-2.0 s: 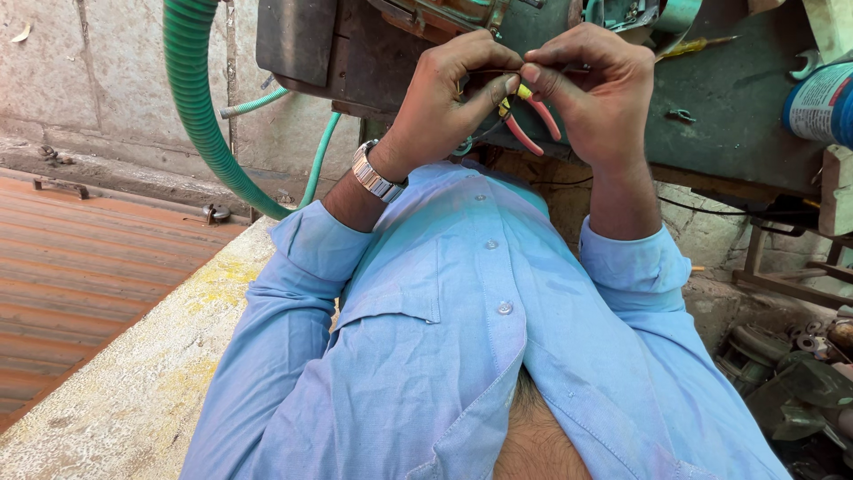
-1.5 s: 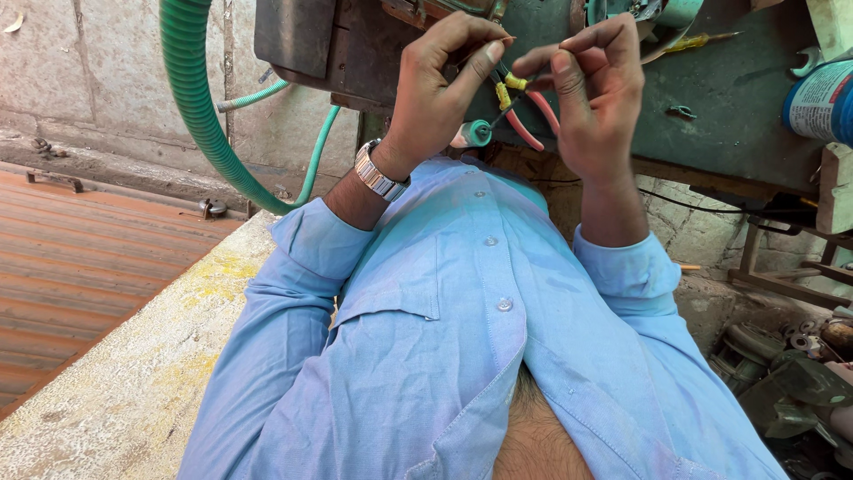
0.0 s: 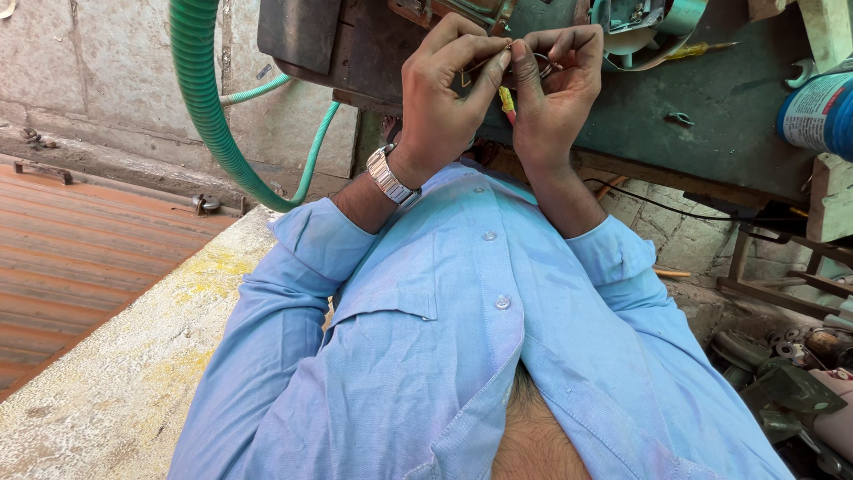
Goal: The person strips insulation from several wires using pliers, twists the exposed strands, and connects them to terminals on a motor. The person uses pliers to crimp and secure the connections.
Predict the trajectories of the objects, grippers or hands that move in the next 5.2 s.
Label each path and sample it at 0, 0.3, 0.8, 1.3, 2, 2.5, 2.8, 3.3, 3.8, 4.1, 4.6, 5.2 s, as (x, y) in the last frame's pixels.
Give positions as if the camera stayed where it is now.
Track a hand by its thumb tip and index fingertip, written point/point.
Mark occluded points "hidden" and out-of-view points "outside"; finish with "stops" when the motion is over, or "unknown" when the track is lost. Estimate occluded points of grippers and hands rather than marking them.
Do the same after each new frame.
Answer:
thin motor lead wires: (490, 59) (490, 58) (491, 61) (499, 73) (499, 78) (497, 76) (499, 80) (496, 76) (498, 79) (493, 90) stops
left hand: (505, 55)/(508, 41) (499, 54)/(501, 44) (503, 57)/(506, 48) (508, 73)/(509, 63) (501, 83)/(503, 76) (502, 81)/(505, 75) (504, 84)/(504, 79) (496, 80)/(498, 73) (500, 86)/(501, 79) (501, 92)/(507, 87) (501, 89)/(500, 81) (499, 93)/(499, 88)
right hand: (517, 47)/(551, 55) (518, 55)/(534, 41) (518, 56)/(521, 49) (520, 60)/(524, 59) (520, 64)/(523, 66) (518, 69)/(522, 66) (515, 70)/(523, 72) (527, 66)/(517, 69) (520, 75)/(524, 70) (576, 56)/(568, 56) (518, 88)/(545, 66) (529, 68)/(549, 74)

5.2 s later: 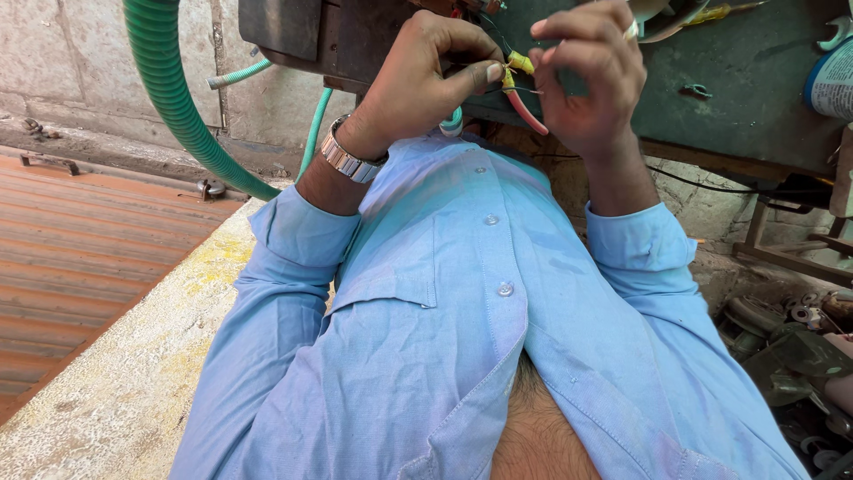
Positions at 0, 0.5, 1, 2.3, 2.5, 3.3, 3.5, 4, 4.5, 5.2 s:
left hand: (498, 72)/(498, 67) (501, 72)/(501, 73) (498, 86)/(502, 83) (497, 92)/(499, 82) (498, 90)/(501, 82) (496, 78)/(497, 70) (495, 77)/(497, 67) (496, 77)/(503, 62) (499, 68)/(504, 57) (503, 74)/(515, 60)
right hand: (529, 43)/(551, 49) (523, 62)/(517, 60) (523, 53)/(522, 54) (517, 72)/(524, 73) (516, 77)/(523, 74) (508, 66)/(508, 65) (509, 67)/(510, 66) (520, 69)/(525, 73) (546, 57)/(539, 48) (521, 70)/(518, 75)

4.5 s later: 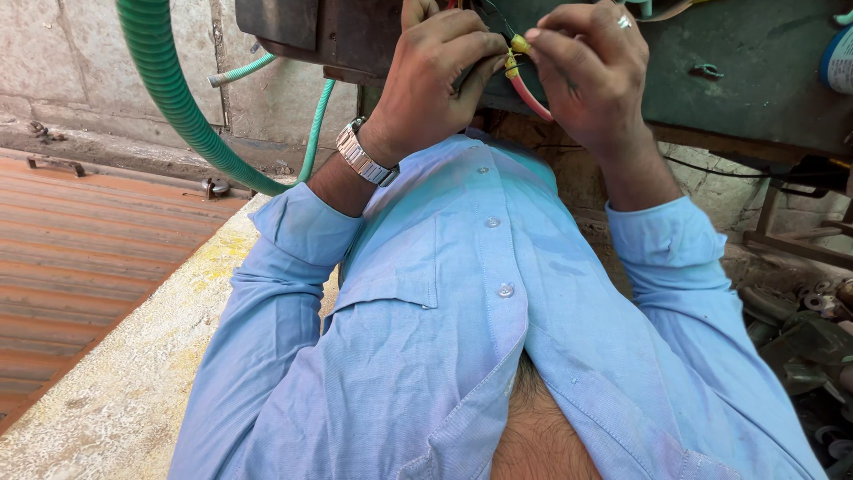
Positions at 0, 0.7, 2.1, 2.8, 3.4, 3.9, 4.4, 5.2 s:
red and yellow handled pliers: (516, 59) (516, 59) (516, 59) (550, 77) (616, 52) (619, 31) (621, 11) hidden
thin motor lead wires: (507, 56) (510, 54) (495, 20) (495, 13) (488, 16) (509, 1) (506, 2) (491, 9)
left hand: (497, 60)/(501, 49) (501, 66)/(513, 52) (492, 20)/(495, 13) (505, 16)/(503, 10) (510, 21)/(506, 26) (515, 6)/(514, 5) (513, 5)/(513, 10) (521, 12)/(516, 5)
right hand: (546, 47)/(538, 38) (521, 61)/(518, 66) (467, 105)/(468, 94) (540, 89)/(534, 78) (611, 49)/(616, 1) unknown

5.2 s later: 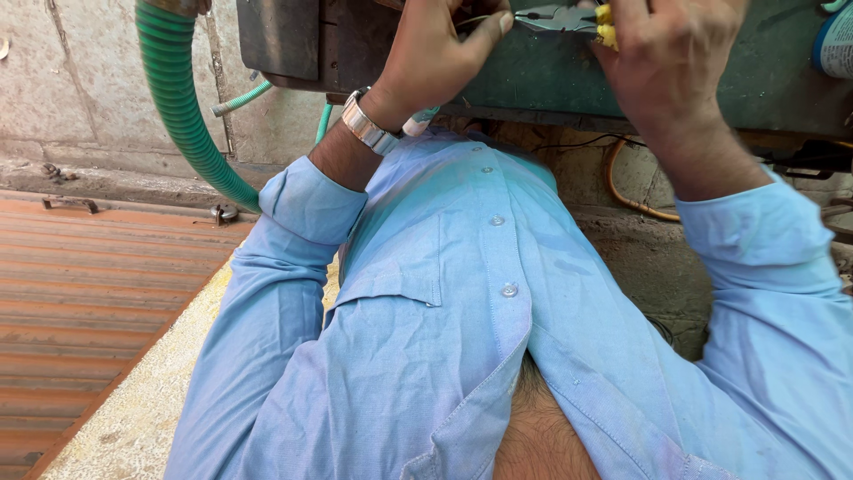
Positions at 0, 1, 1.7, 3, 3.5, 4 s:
red and yellow handled pliers: hidden (633, 65) (602, 22) (596, 77) (608, 12) (591, 77)
thin motor lead wires: (480, 19) (486, 41) (477, 35) (493, 60) (481, 32) (502, 50)
left hand: (509, 20)/(504, 14) (504, 46)/(493, 45) (495, 34)/(486, 41) (507, 65)/(502, 57) (501, 32)/(501, 35) (516, 50)/(510, 47)

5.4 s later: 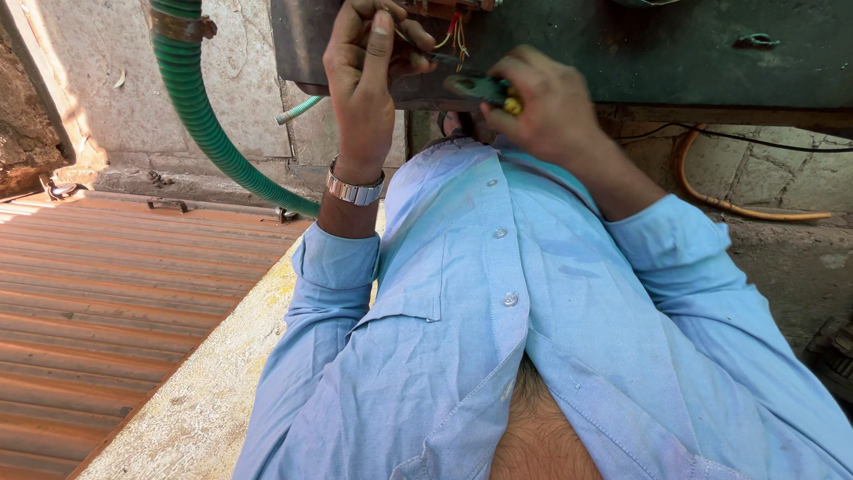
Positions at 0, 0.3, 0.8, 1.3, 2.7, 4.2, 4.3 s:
red and yellow handled pliers: (504, 96) (544, 42) (543, 39) (614, 44) (627, 8) (549, 79) (539, 63)
thin motor lead wires: (446, 37) (450, 35) (457, 34) (465, 39) (510, 35) (474, 44) (460, 42)
white and green capacitor: hidden hidden (521, 35) outside stops
left hand: (381, 19)/(400, 18) (411, 29)/(419, 17) (429, 33)/(434, 22) (462, 25)/(464, 17) (513, 41)/(516, 32) (478, 53)/(477, 28) (464, 50)/(461, 28)
right hand: (483, 113)/(493, 78) (547, 61)/(554, 18) (540, 60)/(544, 8) (584, 56)/(589, 30) outside (529, 89)/(518, 77) (519, 72)/(512, 55)

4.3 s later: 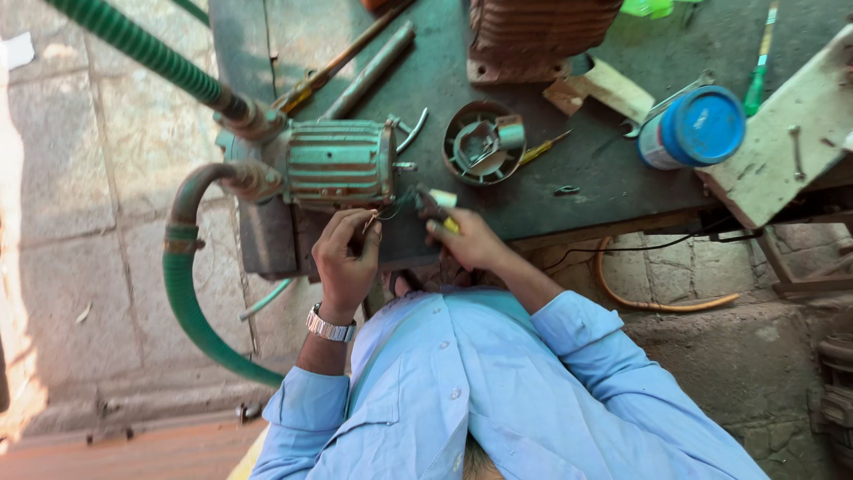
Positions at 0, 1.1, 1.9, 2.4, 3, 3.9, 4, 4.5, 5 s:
red and yellow handled pliers: (444, 220) (487, 191) stops
left hand: (379, 224)/(373, 212) (384, 221)/(380, 219) (385, 220)/(367, 208) (376, 237)/(365, 224) (363, 218)/(355, 210) (377, 223)/(377, 218) (373, 220)/(373, 217) (357, 218)/(361, 209) (376, 216)/(378, 213)
right hand: (430, 228)/(424, 218) (428, 235)/(424, 210) (428, 221)/(429, 215) (420, 245)/(421, 242) (411, 227)/(406, 214) (383, 229)/(379, 222) (391, 228)/(387, 220) (368, 218)/(363, 209) (375, 210)/(372, 209)

